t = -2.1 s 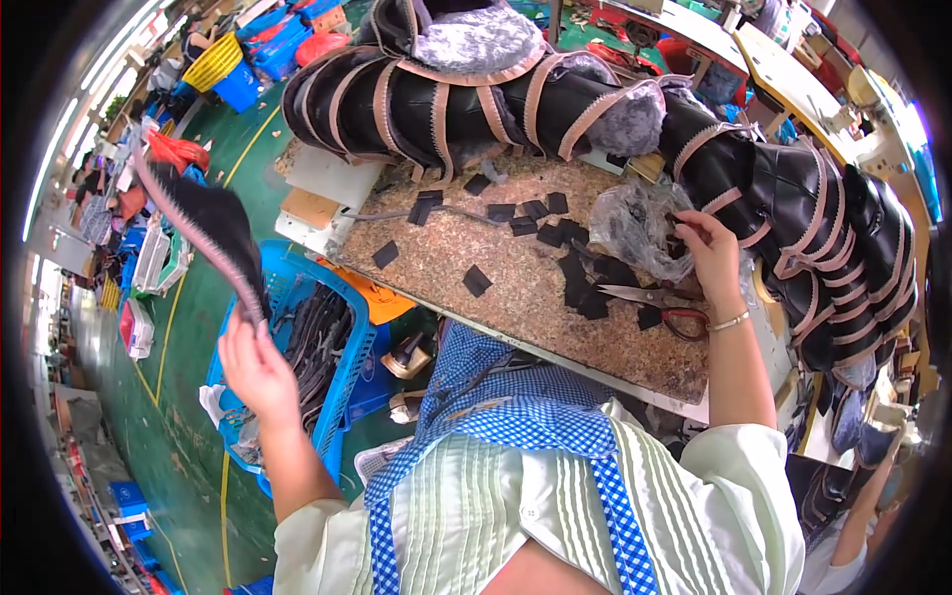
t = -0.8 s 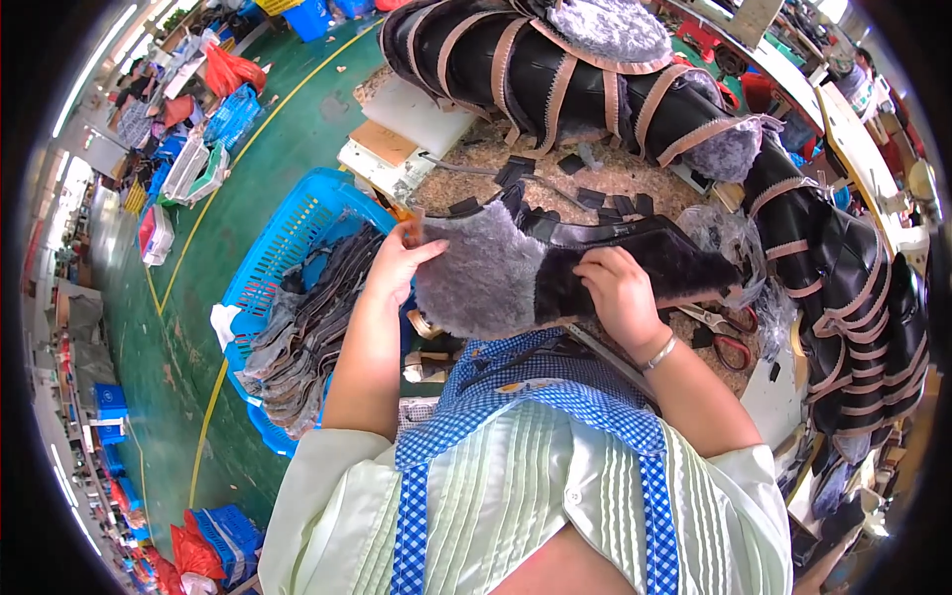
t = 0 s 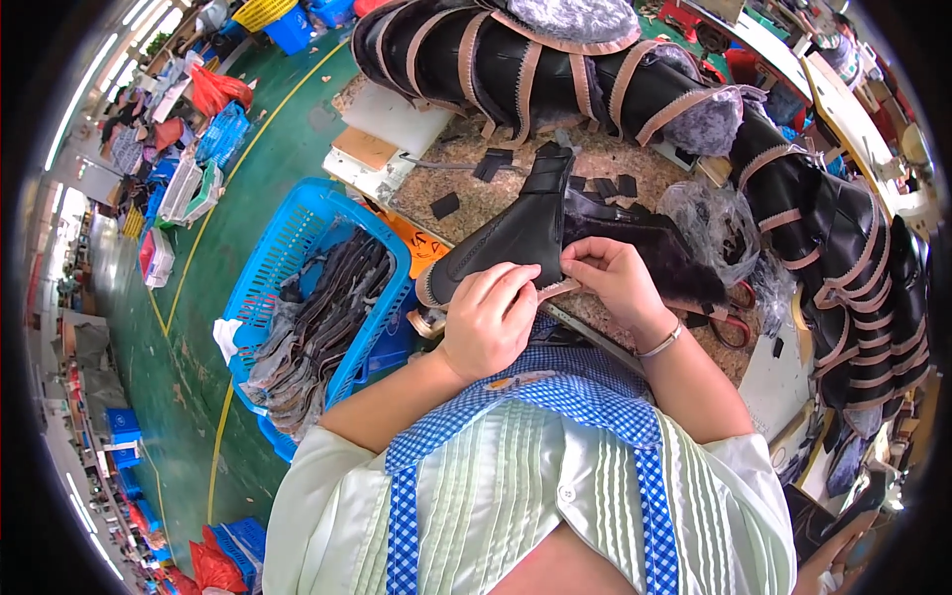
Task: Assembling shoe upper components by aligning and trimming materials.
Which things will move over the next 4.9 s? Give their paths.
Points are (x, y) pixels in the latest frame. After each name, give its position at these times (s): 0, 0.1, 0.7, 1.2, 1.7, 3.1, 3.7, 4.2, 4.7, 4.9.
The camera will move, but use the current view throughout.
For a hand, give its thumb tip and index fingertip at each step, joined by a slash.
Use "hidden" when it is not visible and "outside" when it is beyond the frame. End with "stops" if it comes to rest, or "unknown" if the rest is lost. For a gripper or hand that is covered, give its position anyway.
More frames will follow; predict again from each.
black fur-lined boot upper with tan trim: (553, 238) (551, 238) (553, 225) (541, 225) (546, 220) (542, 235) (560, 239) (557, 239) (553, 249) (561, 262)
left hand: (528, 302)/(531, 285) (528, 303)/(530, 286) (512, 271)/(511, 267) (539, 254)/(539, 244) (538, 252)/(542, 243) (562, 270)/(570, 257) (584, 282)/(592, 264) (579, 280)/(582, 265) (577, 293)/(587, 278) (595, 295)/(606, 268)
right hand: (564, 265)/(562, 259) (562, 267)/(562, 258) (559, 262)/(559, 254) (554, 235)/(555, 227) (554, 258)/(558, 234) (610, 289)/(618, 252) (614, 270)/(607, 266) (602, 283)/(599, 274) (603, 311)/(610, 298) (610, 327)/(609, 306)

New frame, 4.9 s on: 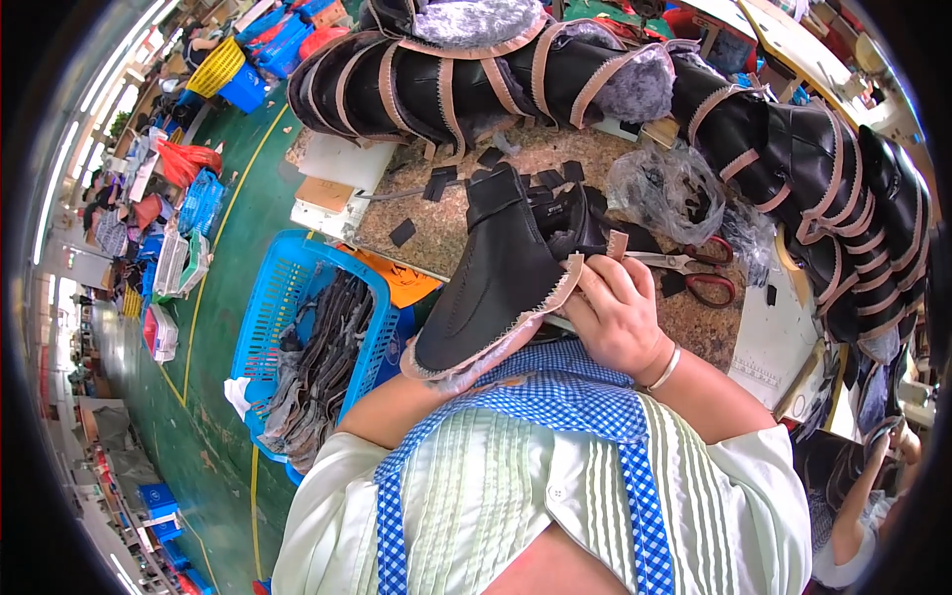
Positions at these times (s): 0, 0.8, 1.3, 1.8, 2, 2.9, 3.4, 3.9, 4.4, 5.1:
black fur-lined boot upper with tan trim: (513, 260) (501, 245) (504, 244) (501, 257) (514, 269) (516, 307) (500, 328) (503, 346) (514, 324) (529, 230)
left hand: (555, 285)/(560, 256) (541, 292)/(549, 268) (541, 293)/(547, 273) (551, 290)/(558, 274) (554, 292)/(554, 270) (561, 383)/(570, 311) (457, 342)/(461, 241) (521, 297)/(539, 223) (546, 218)/(542, 222) (577, 143)/(564, 104)
right hand: (576, 313)/(569, 292) (576, 271)/(572, 258) (578, 282)/(568, 266) (571, 292)/(569, 272) (580, 260)/(584, 247) (597, 202)/(581, 198) (614, 273)/(608, 258) (606, 281)/(604, 264) (575, 245)/(580, 228) (558, 236)/(562, 227)

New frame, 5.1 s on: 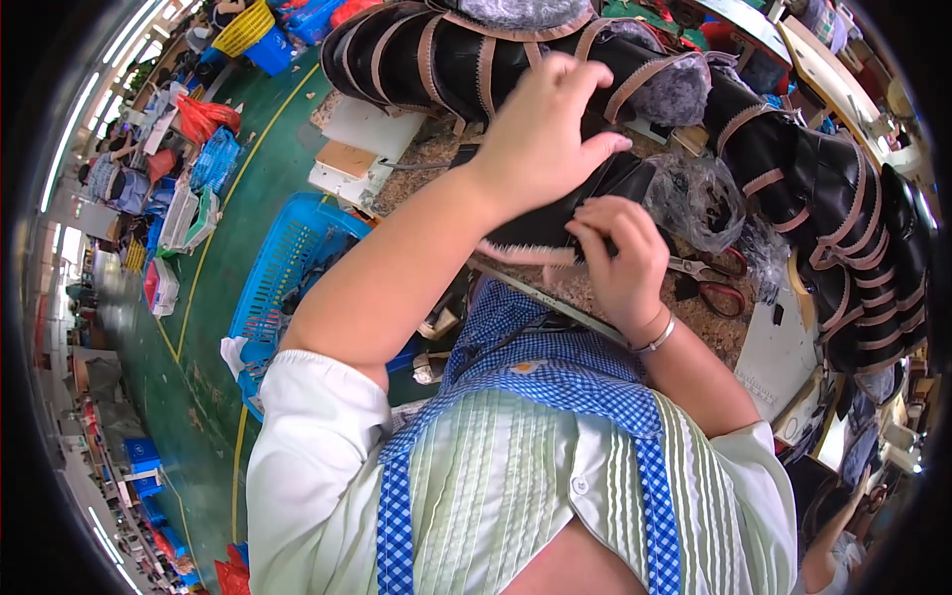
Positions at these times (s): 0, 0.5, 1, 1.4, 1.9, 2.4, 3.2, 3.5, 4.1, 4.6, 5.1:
black fur-lined boot upper with tan trim: (558, 216) (539, 186) (531, 206) (526, 217) (524, 217) (524, 210) (540, 273) (547, 287) (526, 153) (513, 320) (503, 316)
left hand: (618, 137)/(611, 97) (528, 235)/(527, 223) (545, 268)/(539, 248) (519, 287)/(525, 278) (518, 289)/(520, 286) (522, 285)/(529, 282) (530, 273)/(568, 215) (555, 247)/(563, 209) (498, 139)/(460, 137) (535, 258)/(557, 218) (505, 217)/(506, 244)
right hand: (586, 226)/(592, 218) (556, 211)/(569, 207) (546, 259)/(555, 257) (547, 269)/(551, 263) (538, 280)/(542, 274) (560, 250)/(561, 241) (607, 236)/(619, 209) (607, 245)/(619, 218) (616, 207)/(598, 179) (594, 276)/(584, 244) (721, 298)/(720, 263)

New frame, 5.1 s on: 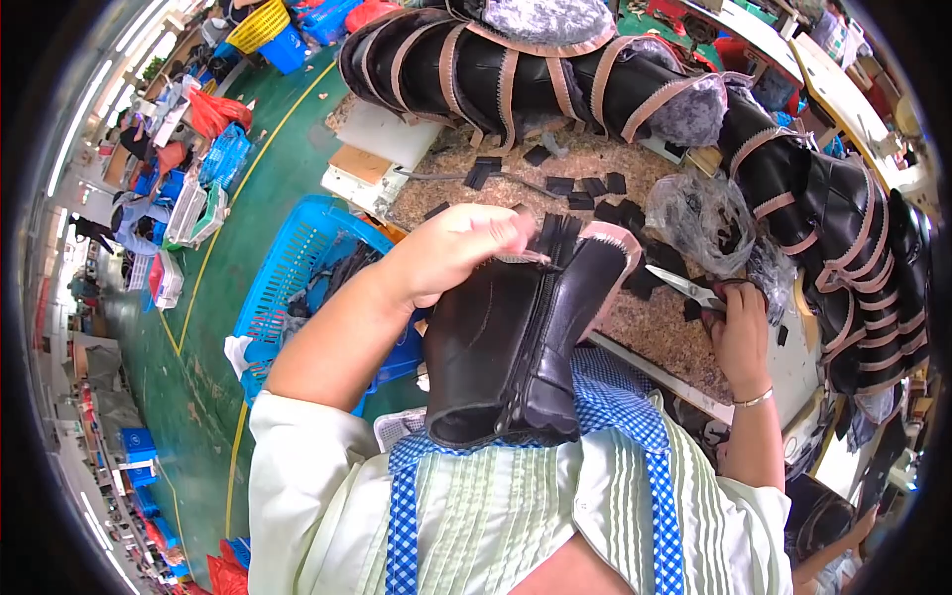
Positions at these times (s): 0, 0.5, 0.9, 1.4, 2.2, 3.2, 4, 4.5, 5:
black fur-lined boot upper with tan trim: (518, 335) (515, 358) (517, 369) (516, 364) outside (563, 35) stops
red-handled scissors: (705, 297) (683, 317) (665, 318) (685, 269) (670, 265) stops
black fur-lined boot upper with tan trim: hidden hidden hidden hidden hidden (328, 288) (548, 263) (540, 264) (547, 260)
left hand: (526, 239)/(525, 265) (541, 310)/(577, 264) (558, 329)/(609, 232) (557, 333)/(587, 194) (310, 295)/(305, 293) (307, 318)/(303, 326) (540, 304)/(542, 291) (475, 194)/(479, 165) (490, 167)/(493, 151)
right hand: (729, 320)/(730, 286) (676, 358)/(716, 307) (661, 371)/(685, 319) (697, 272)/(707, 250) (554, 3)/outside (735, 198)/(740, 195) (760, 221)/(761, 203) (546, 279)/(544, 273) (545, 278)/(541, 272)

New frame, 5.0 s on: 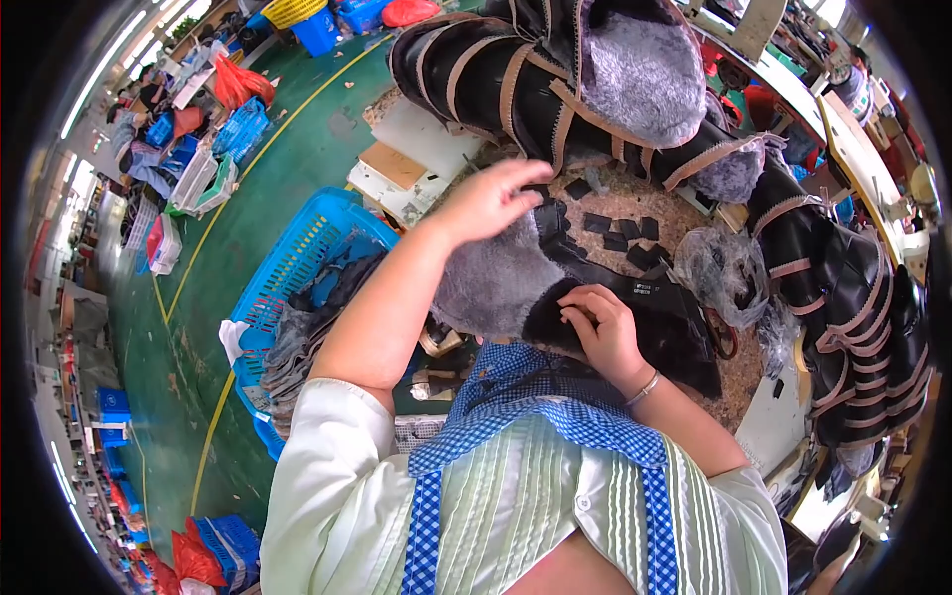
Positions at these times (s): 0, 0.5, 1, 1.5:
black fur-lined boot upper with tan trim: (573, 295) (579, 303) (562, 298) (592, 287)
left hand: (528, 194)/(533, 178) (620, 230)/(615, 206) (436, 170)/(405, 158) (528, 313)/(537, 297)
right hand: (569, 312)/(565, 305) (566, 314)/(565, 305) (562, 313)/(560, 304) (578, 277)/(580, 260)

